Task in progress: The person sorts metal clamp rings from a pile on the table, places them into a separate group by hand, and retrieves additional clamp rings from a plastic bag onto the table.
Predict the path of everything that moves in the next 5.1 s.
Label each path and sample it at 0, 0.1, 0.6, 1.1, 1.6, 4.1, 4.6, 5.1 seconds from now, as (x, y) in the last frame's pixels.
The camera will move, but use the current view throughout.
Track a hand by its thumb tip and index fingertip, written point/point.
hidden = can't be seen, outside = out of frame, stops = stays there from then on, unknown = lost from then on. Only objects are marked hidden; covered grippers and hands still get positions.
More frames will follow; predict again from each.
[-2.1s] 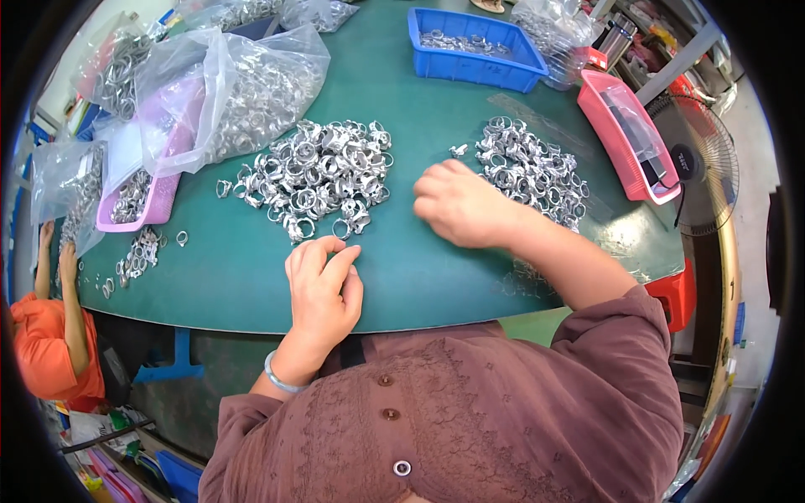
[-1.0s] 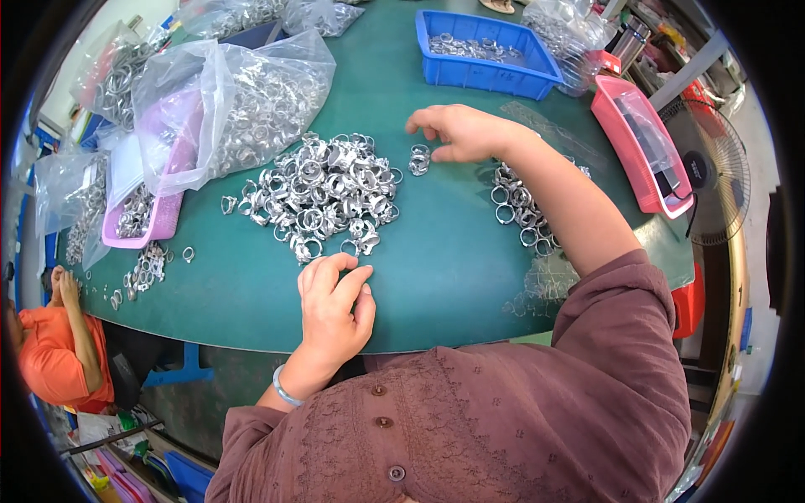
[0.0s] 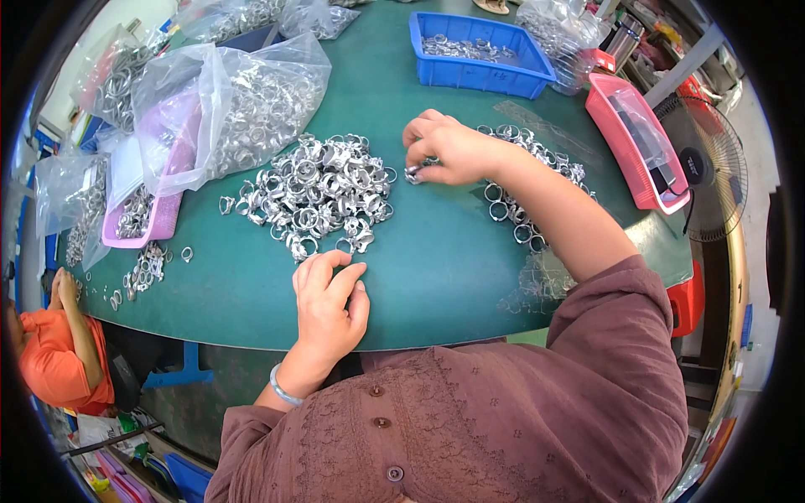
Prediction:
silver metal clamp ring: (414, 174) (436, 187) hidden hidden hidden hidden hidden hidden
right hand: (423, 177)/(414, 169) (446, 188)/(434, 181) (420, 192)/(397, 176) (481, 178)/(486, 166) (414, 189)/(408, 178) (448, 170)/(428, 140) (418, 175)/(385, 146) (470, 174)/(470, 156)

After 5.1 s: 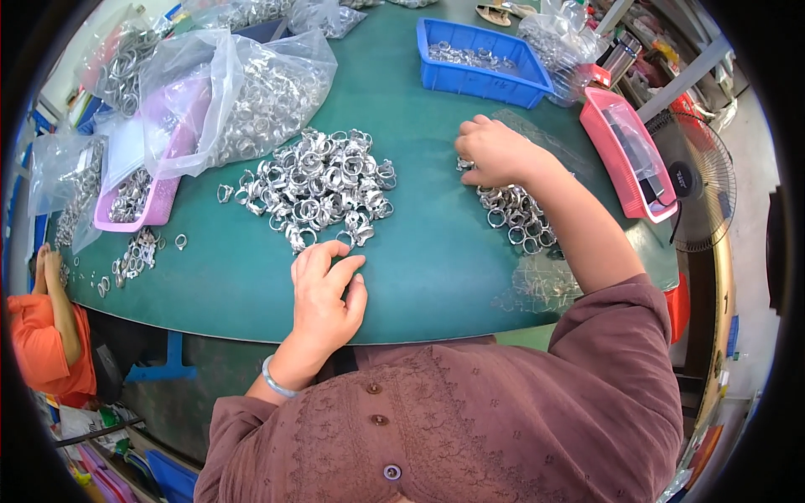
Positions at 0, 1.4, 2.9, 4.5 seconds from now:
right hand: (467, 177)/(468, 160) (406, 154)/(402, 149) (463, 175)/(457, 156) (430, 134)/(418, 122)

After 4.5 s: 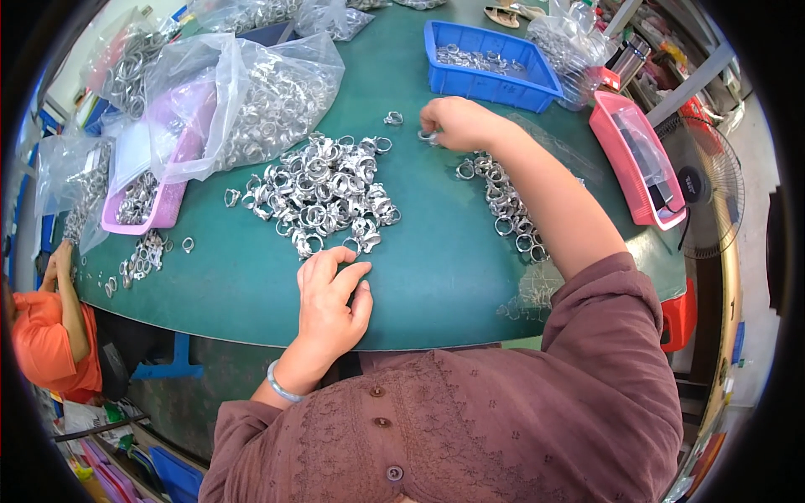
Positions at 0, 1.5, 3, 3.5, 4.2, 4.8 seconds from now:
silver metal clamp ring: hidden hidden (394, 170) (446, 150) hidden hidden
small bunch of metal clamp rings: hidden hidden (386, 212) (386, 212) (389, 206) (403, 236)
right hand: (435, 138)/(423, 127) (400, 170)/(380, 146) (392, 175)/(354, 136) (452, 168)/(435, 150) (399, 197)/(384, 187) (426, 227)/(397, 211)

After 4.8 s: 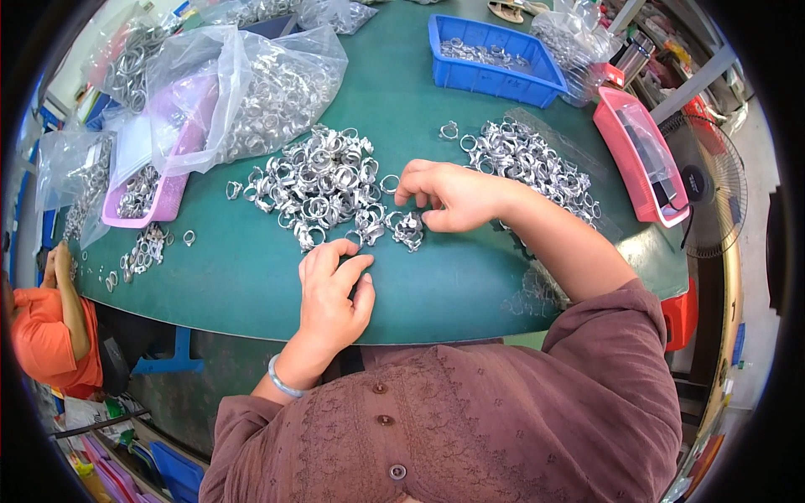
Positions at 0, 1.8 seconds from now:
small bunch of metal clamp rings: (407, 229) (424, 222)
right hand: (430, 220)/(402, 204) (439, 236)/(437, 211)

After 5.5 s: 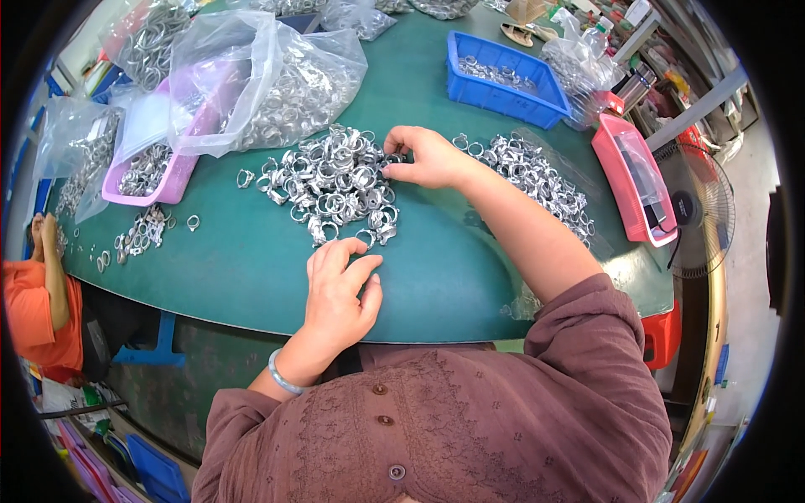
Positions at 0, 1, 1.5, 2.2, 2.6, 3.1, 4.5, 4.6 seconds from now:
silver metal clamp ring: hidden (373, 145) (407, 154) hidden hidden hidden hidden hidden
small bunch of metal clamp rings: hidden hidden hidden hidden (381, 151) (387, 167) (446, 174) hidden
right hand: (387, 172)/(388, 154) (378, 160)/(376, 143) (416, 156)/(398, 141) (407, 153)/(388, 132) (384, 157)/(375, 141) (397, 174)/(388, 155) (454, 177)/(451, 168) (436, 176)/(430, 158)

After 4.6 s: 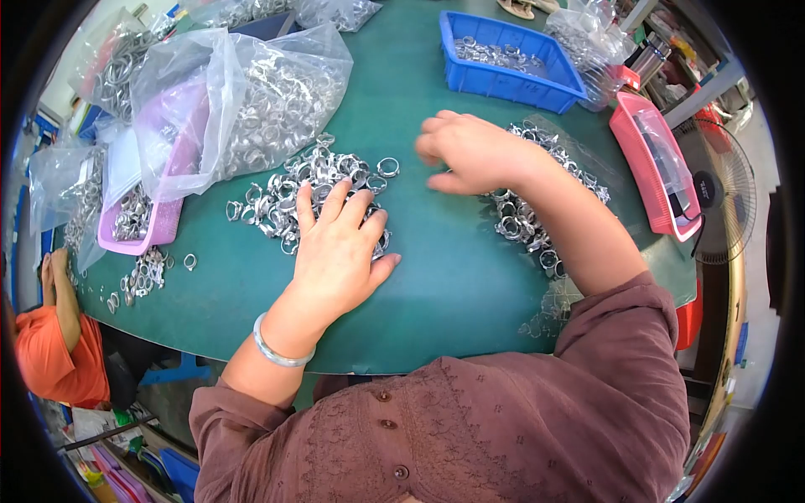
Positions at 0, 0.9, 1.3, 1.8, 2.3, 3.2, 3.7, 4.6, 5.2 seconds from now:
small bunch of metal clamp rings: hidden hidden (407, 165) (428, 165) hidden hidden hidden hidden hidden
silver metal clamp ring: hidden hidden hidden (398, 172) (398, 172) (375, 166) hidden hidden hidden
right hand: (443, 182)/(434, 162) (396, 179)/(369, 148) (423, 160)/(396, 151) (431, 179)/(421, 152) (429, 187)/(426, 152) (390, 180)/(375, 163) (434, 171)/(424, 157) (378, 188)/(371, 166) (361, 200)/(352, 184)

